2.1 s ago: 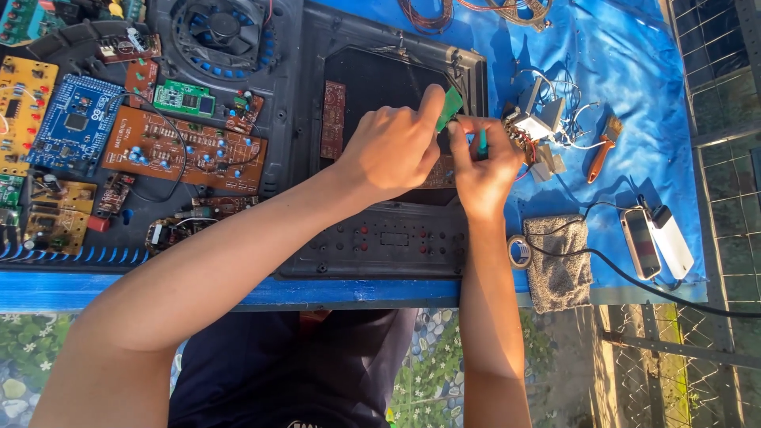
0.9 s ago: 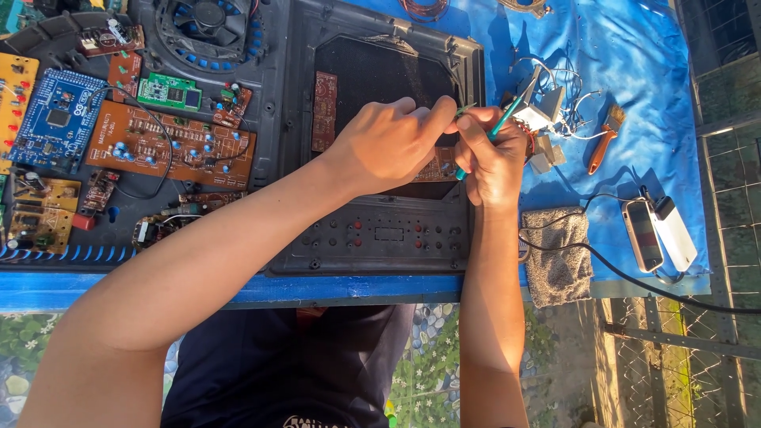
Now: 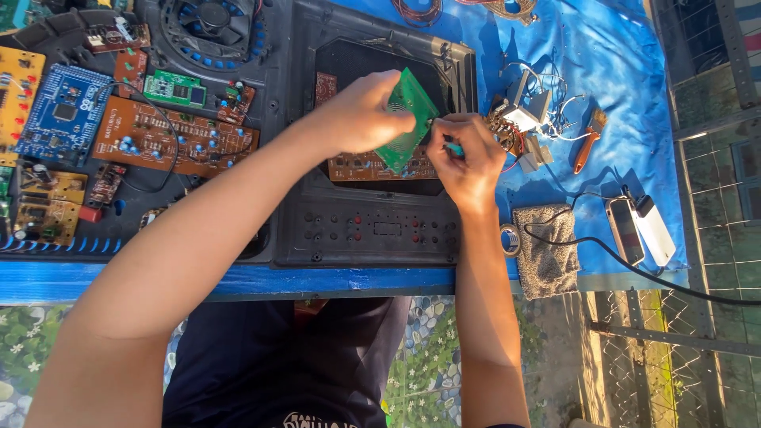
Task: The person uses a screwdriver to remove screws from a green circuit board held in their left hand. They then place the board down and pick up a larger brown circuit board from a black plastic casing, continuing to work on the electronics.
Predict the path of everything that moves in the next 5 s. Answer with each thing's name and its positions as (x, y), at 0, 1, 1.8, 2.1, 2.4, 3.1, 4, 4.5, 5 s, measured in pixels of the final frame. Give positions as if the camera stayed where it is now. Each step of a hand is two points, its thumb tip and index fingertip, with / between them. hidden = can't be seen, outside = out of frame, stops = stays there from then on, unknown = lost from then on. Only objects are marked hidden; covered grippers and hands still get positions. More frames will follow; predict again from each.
green circuit board: (408, 119) (384, 71) (410, 54) (429, 72) (407, 102) (376, 127) (384, 124) (377, 115) (377, 118)
teal screwdriver: (454, 149) hidden (462, 83) (473, 116) (460, 128) (440, 133) (455, 119) (437, 116) (433, 113)
left hand: (409, 123)/(391, 96) (379, 99)/(378, 56) (412, 61)/(403, 33) (427, 59)/(442, 28) (414, 91)/(417, 65) (392, 107)/(387, 93) (387, 112)/(387, 91) (384, 112)/(381, 88) (380, 109)/(379, 90)
right hand: (439, 129)/(437, 131) outside (428, 78)/(426, 87) (439, 104)/(450, 115) (436, 110)/(434, 123) (407, 120)/(413, 90) (420, 112)/(421, 90) (401, 106)/(405, 104) (398, 101)/(401, 104)

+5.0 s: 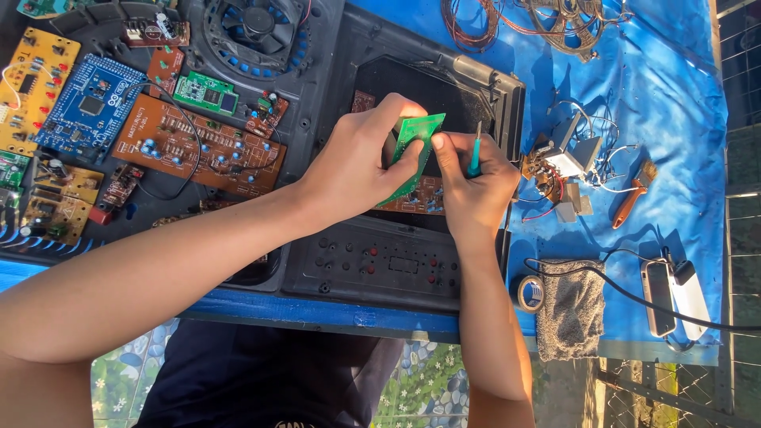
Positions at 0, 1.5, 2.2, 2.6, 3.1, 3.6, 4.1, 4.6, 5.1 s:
green circuit board: (413, 152) (404, 129) (414, 133) (423, 150) (432, 167) (447, 149) (446, 146) (466, 151) (434, 146)
teal screwdriver: (476, 153) (442, 186) (489, 132) (495, 164) (504, 185) (491, 152) (499, 147) (495, 150) (498, 160)
left hand: (418, 146)/(421, 125) (410, 131)/(407, 111) (416, 130)/(420, 99) (423, 149)/(429, 119) (429, 171)/(439, 147) (435, 147)/(452, 154) (432, 150)/(458, 163) (437, 148)/(449, 149) (432, 151)/(440, 120)
right hand: (439, 135)/(441, 139) (407, 167)/(403, 167) (460, 123)/(452, 119) (459, 152)/(464, 137) (471, 166)/(470, 159) (472, 151)/(449, 175) (464, 153)/(461, 167) (468, 153)/(441, 139) (467, 150)/(462, 144)

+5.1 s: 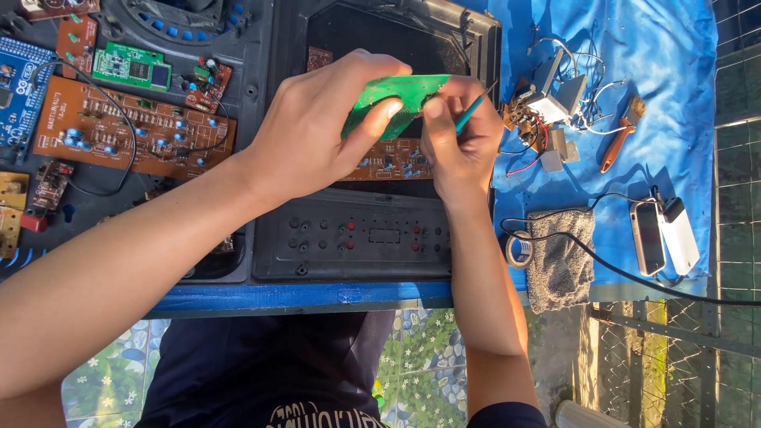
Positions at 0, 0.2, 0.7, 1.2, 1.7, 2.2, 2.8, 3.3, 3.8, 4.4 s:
green circuit board: (396, 103) (394, 103) (401, 114) (397, 116) (403, 118) (399, 114) (400, 117) (393, 106) (382, 96) (366, 71)
teal screwdriver: (470, 112) (468, 119) (464, 145) (467, 138) (466, 139) (464, 136) (466, 145) (472, 128) (482, 89) (489, 85)
left hand: (392, 109)/(398, 71) (389, 107)/(395, 66) (390, 118)/(400, 82) (392, 120)/(401, 84) (396, 122)/(402, 91) (393, 114)/(399, 86) (393, 116)/(399, 88) (388, 105)/(391, 70) (379, 79)/(377, 46) (359, 47)/(363, 18)
right hand: (434, 104)/(429, 97) (432, 105)/(427, 96) (437, 118)/(437, 110) (441, 119)/(438, 120) (444, 119)/(446, 130) (433, 114)/(437, 119) (447, 113)/(440, 116) (451, 91)/(438, 96) (440, 73)/(443, 80) (478, 68)/(437, 121)

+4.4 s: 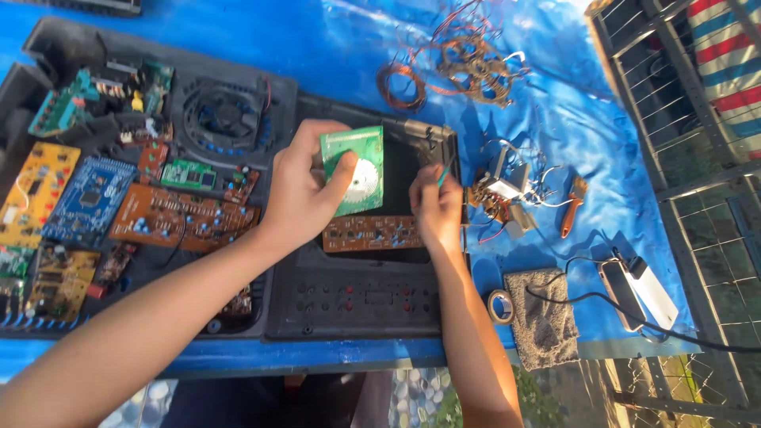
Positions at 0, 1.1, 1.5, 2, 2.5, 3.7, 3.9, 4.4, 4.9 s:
green circuit board: (354, 169) (374, 209) (375, 203) (389, 205) (413, 236) (357, 172) (354, 179) (390, 174) (386, 175)
teal screwdriver: (445, 174) (429, 183) (444, 183) (429, 177) (430, 146) (423, 195) (424, 197) (443, 175) (410, 172)
left hand: (349, 155)/(351, 138) (380, 203)/(385, 183) (376, 197)/(380, 179) (378, 204)/(389, 185) (392, 238)/(411, 226) (358, 158)/(358, 148) (362, 164)/(357, 153) (345, 157)/(343, 129) unknown
right hand: (435, 163)/(411, 201) (420, 169)/(406, 193) (430, 168)/(410, 194) (416, 173)/(405, 184) (401, 144)/(414, 131) (385, 181)/(391, 187) (385, 181)/(391, 189) (412, 170)/(418, 171) (391, 191)/(404, 161)

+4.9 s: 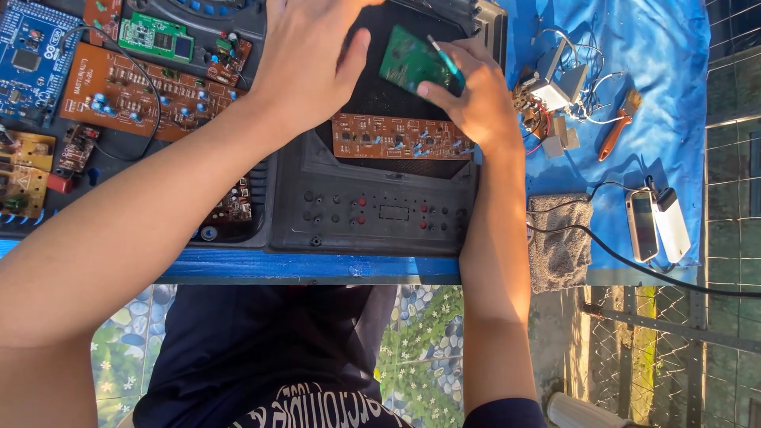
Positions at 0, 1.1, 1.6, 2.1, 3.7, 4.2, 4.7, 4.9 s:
green circuit board: (416, 63) (412, 65) (412, 65) (412, 65) (434, 41) (420, 42) (432, 40) (434, 51)
teal screwdriver: (447, 61) (482, 51) (497, 52) (480, 61) (473, 46) (472, 56) (458, 54) (461, 62)
right hand: (420, 85)/(441, 44) (496, 31)/(478, 44) (513, 33)/(491, 47) (509, 35)/(488, 48) (460, 40)/(471, 72) (450, 48)/(449, 39) (452, 69)/(456, 42) (445, 79)/(455, 58)

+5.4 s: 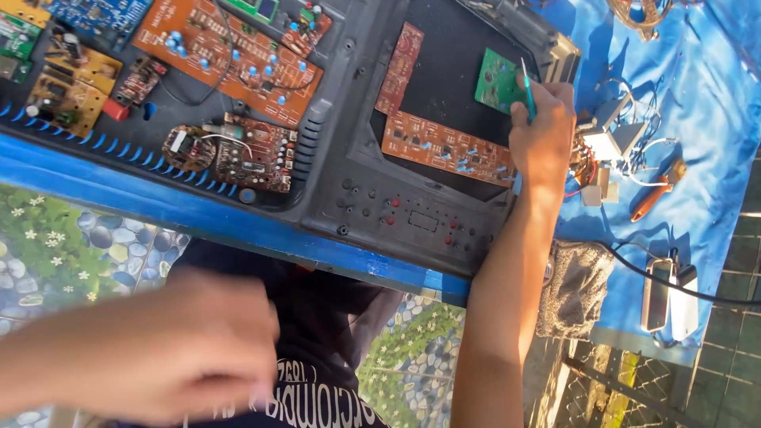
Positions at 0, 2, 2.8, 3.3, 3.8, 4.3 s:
teal screwdriver: (529, 95) hidden (523, 251) (550, 242) (550, 231) (547, 229)
left hand: (268, 387)/(243, 403) (276, 334)/(291, 342) (430, 175)/(469, 126) (416, 138)/(472, 102) (418, 142)/(459, 108) (420, 144)/(460, 112)
right hand: (519, 103)/(524, 76) (555, 94)/(559, 90) (528, 292)/(536, 282) (546, 287)/(561, 273) (536, 269)/(561, 257) (537, 268)/(558, 254)

